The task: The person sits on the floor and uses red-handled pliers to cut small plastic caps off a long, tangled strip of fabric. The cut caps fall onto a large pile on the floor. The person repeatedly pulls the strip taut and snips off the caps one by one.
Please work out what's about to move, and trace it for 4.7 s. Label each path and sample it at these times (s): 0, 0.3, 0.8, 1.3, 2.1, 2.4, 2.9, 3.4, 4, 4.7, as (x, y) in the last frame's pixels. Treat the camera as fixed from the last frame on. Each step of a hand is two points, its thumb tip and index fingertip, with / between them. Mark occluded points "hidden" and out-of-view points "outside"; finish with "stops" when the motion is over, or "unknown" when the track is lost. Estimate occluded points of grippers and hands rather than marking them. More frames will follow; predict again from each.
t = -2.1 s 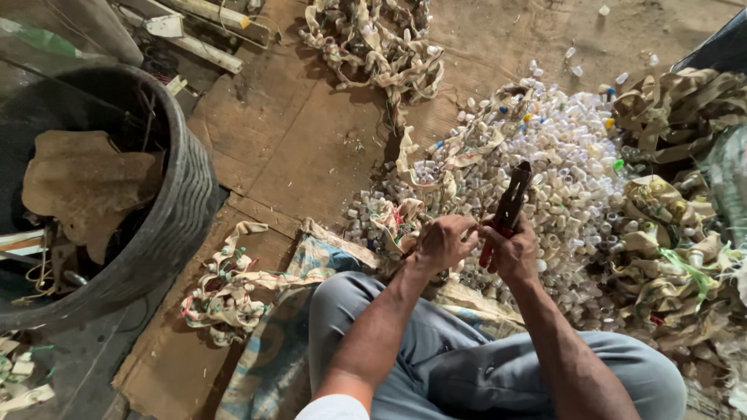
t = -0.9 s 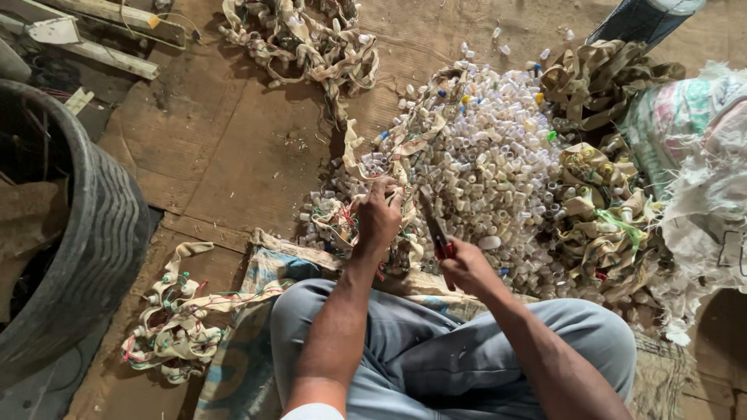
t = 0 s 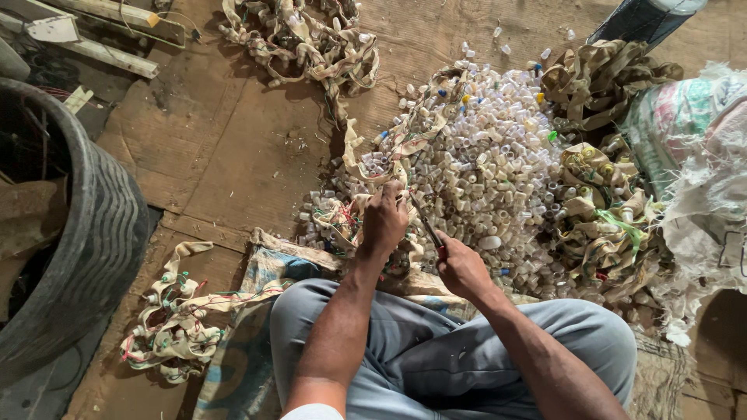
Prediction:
red-handled pliers: (434, 237) (435, 236) (435, 234) (444, 227) (443, 206) (453, 201) (470, 197) (451, 214) (437, 239) (429, 237)
long tangled fabric strip with wires and caps: (400, 194) (403, 194) (403, 193) (397, 197) (409, 203) (413, 214) (412, 217) (411, 208) (396, 197) (398, 194)
left hand: (404, 201)/(398, 184) (399, 204)/(401, 183) (401, 205)/(403, 186) (399, 192)/(390, 183) (414, 201)/(407, 186) (419, 208)/(425, 204) (412, 228)/(414, 216) (417, 202)/(417, 202) (396, 189)/(399, 194) (400, 196)/(401, 198)
right hand: (442, 259)/(436, 230) (448, 260)/(439, 229) (445, 262)/(430, 230) (436, 233)/(431, 248) (424, 219)/(431, 209) (435, 219)/(442, 210) (453, 210)/(464, 194) (442, 214)/(444, 206) (438, 239)/(438, 252) (429, 249)/(424, 244)

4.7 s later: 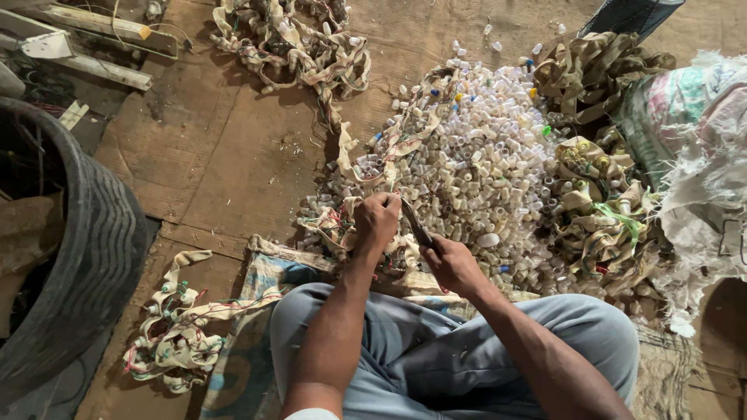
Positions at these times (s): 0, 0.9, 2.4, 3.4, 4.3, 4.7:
red-handled pliers: (424, 238) (429, 238) (442, 217) (455, 207) (444, 216) (454, 209)
long tangled fabric strip with wires and caps: (392, 196) (397, 201) (402, 215) (411, 217) (398, 203) (392, 194)
left hand: (394, 197)/(396, 200) (404, 201)/(401, 210) (382, 189)/(388, 196) (415, 223)/(413, 213) (403, 202)/(403, 204) (397, 194)/(397, 196)
right hand: (424, 250)/(419, 245) (415, 249)/(434, 256) (426, 226)/(428, 221) (434, 216)/(448, 213) (443, 217)/(439, 221) (443, 221)/(439, 230)

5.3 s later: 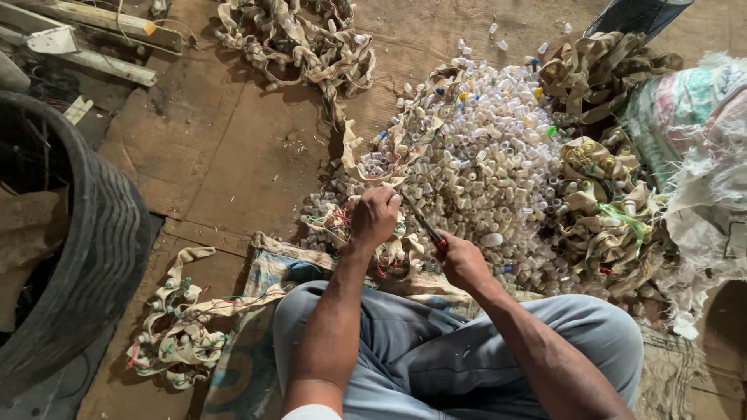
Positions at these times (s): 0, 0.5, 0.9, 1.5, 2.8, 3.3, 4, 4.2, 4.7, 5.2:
red-handled pliers: (432, 233) (435, 236) (430, 236) (435, 223) (456, 198) (457, 196) (445, 219) (438, 221) (434, 236) (433, 239)
long tangled fabric strip with wires and caps: (393, 192) (392, 197) (393, 195) (385, 191) (422, 206) (421, 204) (410, 192) (404, 189) stops
left hand: (396, 196)/(395, 201) (386, 205)/(390, 208) (385, 203)/(392, 205) (377, 187)/(381, 185) (425, 211)/(424, 205) (426, 219)/(421, 209) (411, 199)/(408, 198) (404, 194)/(401, 192) (400, 195)/(398, 186) (404, 199)/(404, 189)
right hand: (437, 251)/(435, 235) (440, 251)/(442, 231) (423, 247)/(433, 259) (432, 239)/(428, 247) (439, 213)/(447, 203) (442, 212)/(449, 202) (445, 227)/(445, 208) (442, 235)/(437, 217) (437, 253)/(428, 234) (437, 254)/(428, 231)

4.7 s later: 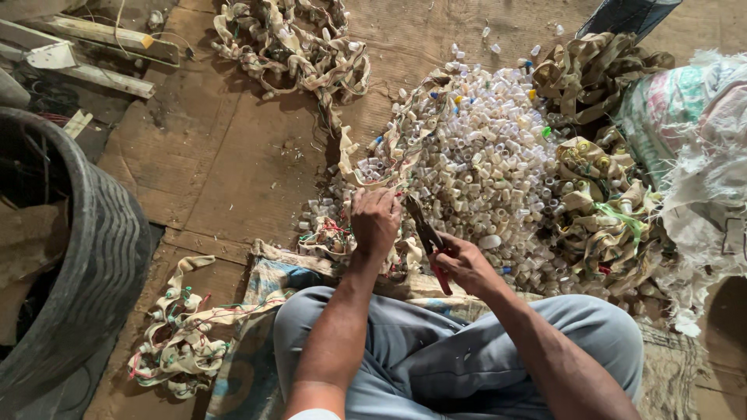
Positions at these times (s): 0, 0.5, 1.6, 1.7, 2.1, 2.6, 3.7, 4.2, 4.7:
red-handled pliers: (431, 240) (430, 242) (437, 236) (444, 233) (437, 234) (455, 214) (465, 201) (461, 209) (439, 229)
long tangled fabric strip with wires and caps: (397, 192) (397, 193) (395, 195) (389, 194) (382, 193) (412, 221) (422, 218) (425, 216) (405, 198)
left hand: (396, 200)/(393, 192) (400, 204)/(399, 194) (393, 204)/(394, 197) (389, 202)/(390, 195) (376, 195)/(381, 191) (407, 217)/(408, 212) (426, 226)/(420, 217) (428, 223)/(426, 221) (403, 202)/(400, 198)
right hand: (434, 256)/(424, 238) (434, 257)/(425, 235) (423, 242)/(429, 261) (432, 235)/(432, 252) (430, 241)/(429, 251) (440, 219)/(439, 222) (445, 215)/(454, 209) (446, 213)/(451, 211) (433, 244)/(433, 248)

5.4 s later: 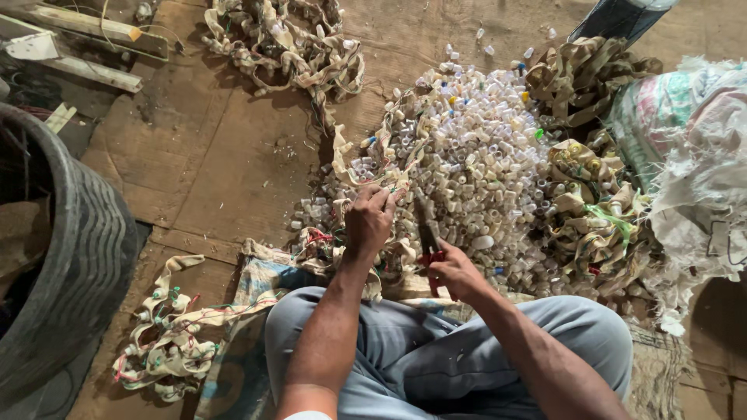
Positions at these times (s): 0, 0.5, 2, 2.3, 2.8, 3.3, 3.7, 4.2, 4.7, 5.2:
red-handled pliers: (428, 239) (428, 237) (431, 238) (427, 242) (450, 206) (440, 206) (455, 209) (442, 228) (449, 223) (421, 237)
long tangled fabric strip with wires and caps: (394, 192) (398, 194) (383, 192) (374, 194) (405, 214) (417, 209) (417, 207) (402, 204) (392, 195) (390, 194)
left hand: (392, 196)/(388, 191) (398, 204)/(396, 197) (376, 190)/(381, 190) (371, 186)/(377, 189) (397, 202)/(403, 208) (411, 216)/(422, 206) (416, 216)/(419, 209) (406, 206)/(402, 207) (394, 198)/(392, 199) (392, 198)/(390, 197)
right hand: (431, 266)/(421, 247) (438, 265)/(427, 227) (423, 243)/(431, 262) (422, 249)/(425, 256) (430, 218)/(439, 212) (425, 222)/(431, 214) (440, 214)/(445, 201) (437, 230)/(434, 230) (447, 221)/(438, 234) (426, 263)/(421, 255)

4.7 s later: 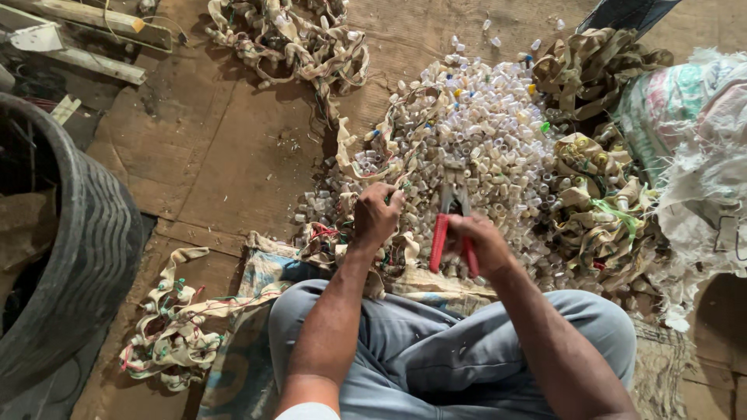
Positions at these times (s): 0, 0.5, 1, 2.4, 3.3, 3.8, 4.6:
red-handled pliers: (453, 219) (424, 233) (424, 235) (457, 200) (487, 188) (469, 194) (439, 239)
long tangled fabric strip with wires and caps: (396, 191) (393, 191) (394, 193) (427, 217) (417, 212) (415, 208) (405, 197)
left hand: (397, 195)/(395, 195) (395, 194)/(393, 193) (398, 203)/(396, 200) (427, 234)/(429, 223) (408, 216)/(408, 200) (416, 220)/(415, 207) (407, 201)/(406, 196)
right hand: (451, 218)/(442, 230) (430, 259)/(424, 251) (440, 260)/(424, 236) (438, 217)/(445, 206) (467, 195)/(479, 184) (449, 206)/(459, 186) (433, 238)/(432, 238)

